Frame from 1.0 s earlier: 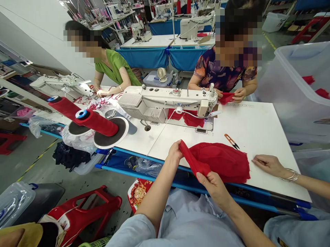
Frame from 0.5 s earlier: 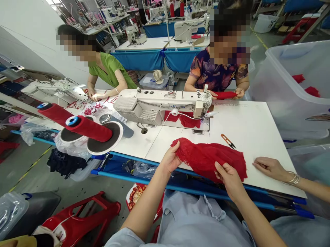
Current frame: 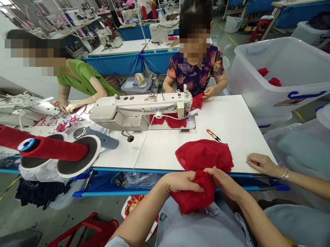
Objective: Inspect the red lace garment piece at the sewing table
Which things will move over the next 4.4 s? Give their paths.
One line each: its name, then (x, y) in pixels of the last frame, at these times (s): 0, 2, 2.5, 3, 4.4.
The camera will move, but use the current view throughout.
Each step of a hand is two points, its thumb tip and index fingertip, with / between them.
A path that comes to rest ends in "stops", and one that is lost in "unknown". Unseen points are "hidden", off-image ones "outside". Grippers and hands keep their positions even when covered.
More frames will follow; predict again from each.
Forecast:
left hand: (209, 193)/(209, 194) (230, 154)/(233, 156) (225, 168)/(226, 169) (210, 175)/(210, 174) (214, 154)/(211, 157)
right hand: (207, 169)/(202, 180) (237, 169)/(229, 171) (240, 182)/(237, 185) (263, 114)/(268, 104) (245, 148)/(242, 146)

